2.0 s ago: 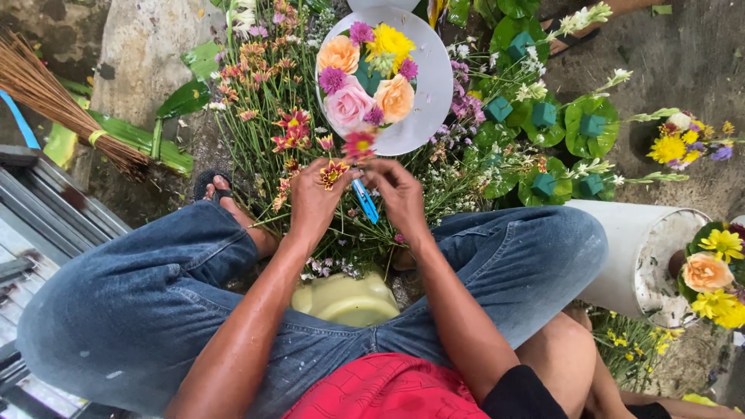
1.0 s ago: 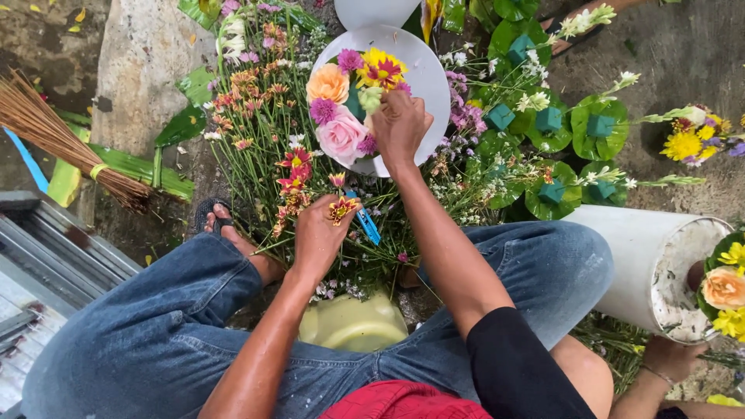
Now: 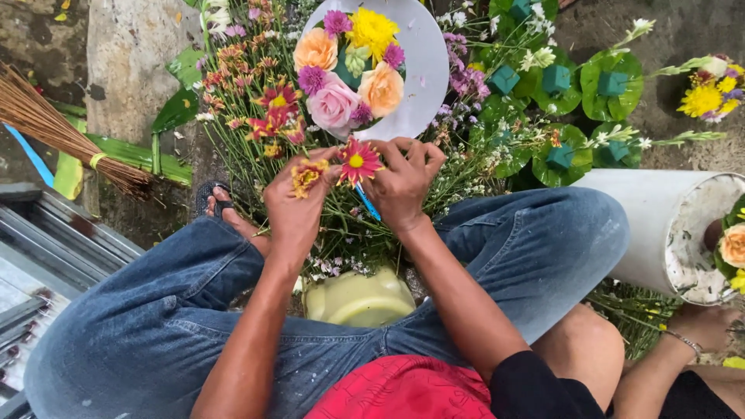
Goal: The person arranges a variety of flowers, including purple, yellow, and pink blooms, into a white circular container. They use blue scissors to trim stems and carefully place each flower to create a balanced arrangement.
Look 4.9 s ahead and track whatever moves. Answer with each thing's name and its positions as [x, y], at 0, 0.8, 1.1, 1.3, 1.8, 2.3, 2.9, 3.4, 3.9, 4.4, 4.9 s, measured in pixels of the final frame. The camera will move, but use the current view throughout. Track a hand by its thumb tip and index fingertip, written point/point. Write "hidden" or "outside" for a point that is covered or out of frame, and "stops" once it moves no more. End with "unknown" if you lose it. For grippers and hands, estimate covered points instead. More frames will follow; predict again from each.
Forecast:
red daisy with yellow center: [357, 161] [359, 181] [362, 175] [356, 180] [381, 154] [395, 62] [376, 71] [381, 83] stops
red and yellow chrysanthemum sprig: [287, 137] [272, 170] [262, 170] [274, 178] [258, 169] [260, 182] [270, 181] stops
left hand: [341, 171]/[334, 161] [336, 177]/[333, 198] [323, 171]/[329, 183] [347, 181]/[341, 182] [325, 170]/[325, 182] [325, 176]/[327, 187] [331, 182]/[318, 210] [331, 188]/[330, 201] [335, 186]/[318, 214] stops
right hand: [347, 158]/[370, 160] [361, 168]/[366, 164] [363, 163]/[372, 163] [356, 168]/[362, 168] [369, 150]/[385, 157] [372, 76]/[386, 98] [363, 89]/[368, 89] [374, 91]/[381, 100] [367, 89]/[375, 99] [369, 93]/[376, 99] [374, 96]/[378, 110]

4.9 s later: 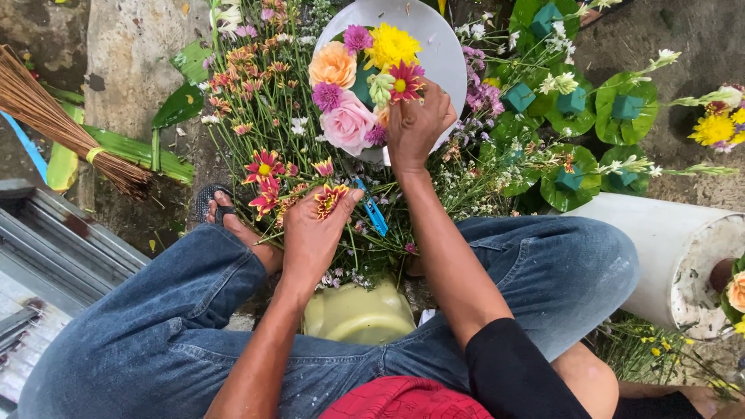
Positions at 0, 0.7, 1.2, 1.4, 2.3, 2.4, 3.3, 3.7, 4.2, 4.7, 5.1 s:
red daisy with yellow center: [404, 83] [406, 90] [399, 93] [399, 89] [422, 93] [422, 93] [425, 93] [420, 91] [424, 94] [426, 80] [414, 89]
red and yellow chrysanthemum sprig: [291, 187] [293, 186] [294, 185] [297, 186] [302, 181] [301, 182] [309, 178] [314, 186] [292, 173] [292, 144] [285, 136]
round flower arrangement with roses: [364, 86] [364, 86] [364, 86] [364, 86] [364, 86] [364, 86] [364, 86] [364, 86] [380, 99] [367, 103] [364, 105]
left hand: [357, 192]/[336, 222] [357, 193]/[353, 214] [359, 194]/[356, 214] [359, 194]/[356, 216] [365, 187]/[363, 206] [371, 187]/[363, 203] [354, 185]/[358, 177] [361, 190]/[365, 182] [341, 160]/[348, 180] [344, 141]/[340, 155] [337, 136]/[334, 150]
right hand: [394, 98]/[398, 113] [391, 94]/[412, 88] [385, 102]/[404, 90] [387, 96]/[404, 87] [354, 232]/[357, 209] [350, 237]/[355, 210] [410, 100]/[421, 90] [407, 99]/[415, 100] [412, 104]/[418, 104] [411, 90]/[415, 102] [397, 98]/[406, 112]

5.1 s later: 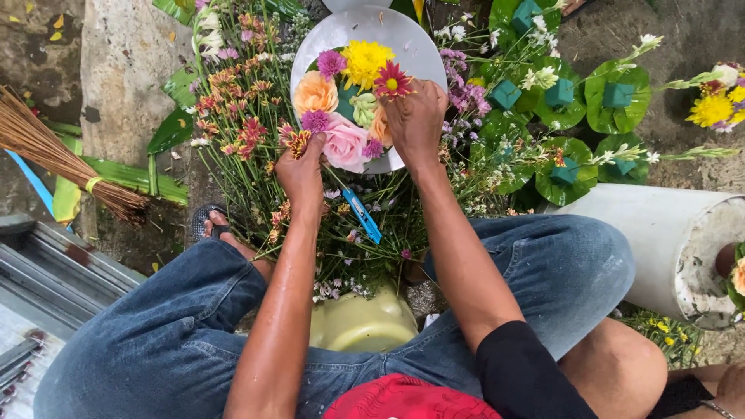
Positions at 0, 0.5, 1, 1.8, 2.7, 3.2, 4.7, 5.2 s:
red and yellow chrysanthemum sprig: [271, 139] [270, 137] [275, 138] [274, 159] [308, 180] [322, 149] [289, 155] [290, 157]
round flower arrangement with roses: [348, 105] [348, 106] [350, 105] [366, 87] stops
small yellow flower bud: hidden hidden hidden hidden hidden hidden [401, 62] [443, 90]
left hand: [322, 135]/[320, 149] [321, 140]/[319, 154] [325, 138]/[313, 167] [318, 163]/[320, 157] [360, 185]/[345, 194] [349, 189]/[356, 169] [334, 182]/[341, 181] [338, 178]/[344, 171]
right hand: [377, 94]/[388, 107] [378, 107]/[387, 99] [375, 103]/[378, 94] [397, 152]/[401, 144] [347, 190]/[350, 189] [344, 209]/[343, 184] [403, 76]/[400, 72] [403, 97]/[406, 96]

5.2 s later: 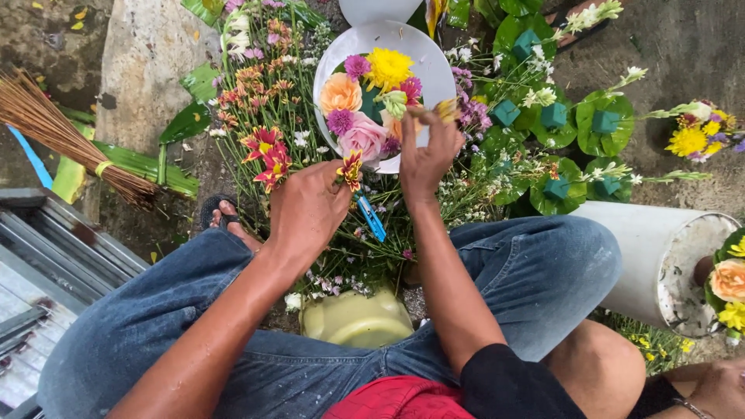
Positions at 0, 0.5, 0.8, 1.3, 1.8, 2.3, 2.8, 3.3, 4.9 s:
blue utility cutter: [371, 218] [371, 218] [371, 218] [371, 218] [371, 218] [360, 197] hidden hidden [376, 216]
red and yellow chrysanthemum sprig: [298, 162] [297, 161] [299, 161] [300, 159] [291, 153] [277, 137] [334, 173] [330, 180] hidden
small yellow flower bud: [446, 111] [386, 111] [367, 113] hidden hidden hidden hidden hidden hidden
left hand: [343, 185]/[349, 180] [344, 189]/[349, 174] [341, 187]/[348, 169] [341, 189]/[344, 170] [335, 183]/[334, 163] [322, 168]/[327, 164] [366, 229]/[372, 197] [376, 237]/[375, 214] [228, 133]/[224, 145]
right hand: [408, 115]/[411, 114] [375, 116]/[388, 125] [366, 117]/[374, 113] [363, 105]/[366, 107] [362, 110]/[362, 107] [364, 214]/[366, 206] [360, 215]/[364, 193] [355, 239]/[353, 210] [367, 228]/[368, 217]

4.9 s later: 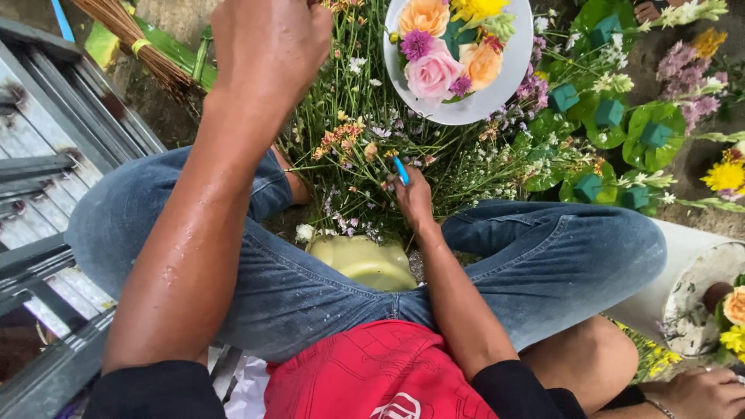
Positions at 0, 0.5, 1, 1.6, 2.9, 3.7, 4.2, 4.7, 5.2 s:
blue utility cutter: [400, 171] [393, 178] hidden hidden [399, 133] [389, 99] [402, 143] [399, 125] [392, 134]
red and yellow chrysanthemum sprig: hidden hidden [310, 28] [344, 54] [344, 54] hidden hidden hidden hidden
bunch of red and yellow chrysanthemums: [343, 139] [349, 143] [424, 173] [418, 171] [381, 97] [328, 14] [327, 64] [346, 63] [330, 68]
small yellow and red chrysanthemum bloom: hidden hidden hidden hidden hidden hidden [394, 114] [363, 73] [323, 78]
left hand: [302, 11]/[299, 21] outside [339, 91]/[331, 94] [389, 181]/[398, 148] [307, 78]/[279, 77] [345, 127]/[305, 112] [358, 139]/[309, 129] [363, 181]/[322, 148] [350, 111]/[346, 105]
right hand: [394, 177]/[397, 167] [389, 191]/[394, 175] [429, 200]/[420, 186] [443, 155]/[421, 161] [390, 148]/[394, 131] [367, 110]/[367, 115] [369, 142]/[374, 158] [364, 131]/[370, 123] [379, 142]/[383, 133]

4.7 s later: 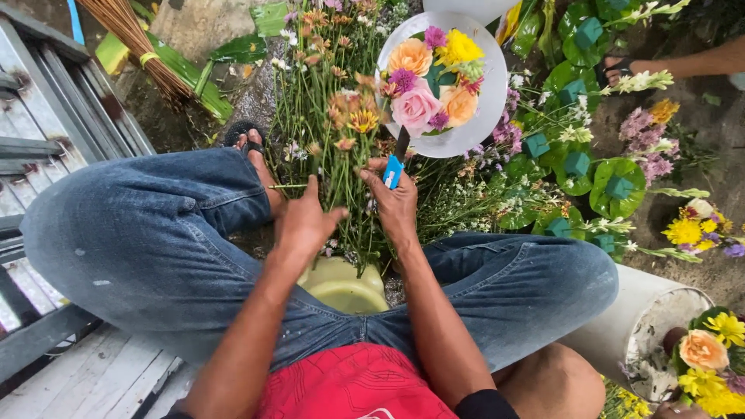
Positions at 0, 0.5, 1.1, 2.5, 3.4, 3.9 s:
blue utility cutter: [393, 170] [386, 177] [368, 206] [367, 222] stops
round flower arrangement with roses: [433, 80] [433, 80] [433, 80] [423, 96] [428, 97] [432, 97]
bunch of red and yellow chrysanthemums: [349, 111] [333, 113] stops
small yellow and red chrysanthemum bloom: [363, 120] [325, 120] [322, 138] hidden [428, 105] [425, 98]
left hand: [353, 218]/[317, 183] [347, 151]/[344, 146] [341, 144]/[339, 152] [383, 121]/[372, 119] [403, 147]/[398, 152] [407, 149]/[403, 155]
right hand: [359, 171]/[366, 165] [373, 183]/[377, 175] [356, 218]/[362, 217] [426, 115]/[432, 130] [425, 115]/[429, 119] [426, 107]/[427, 112]

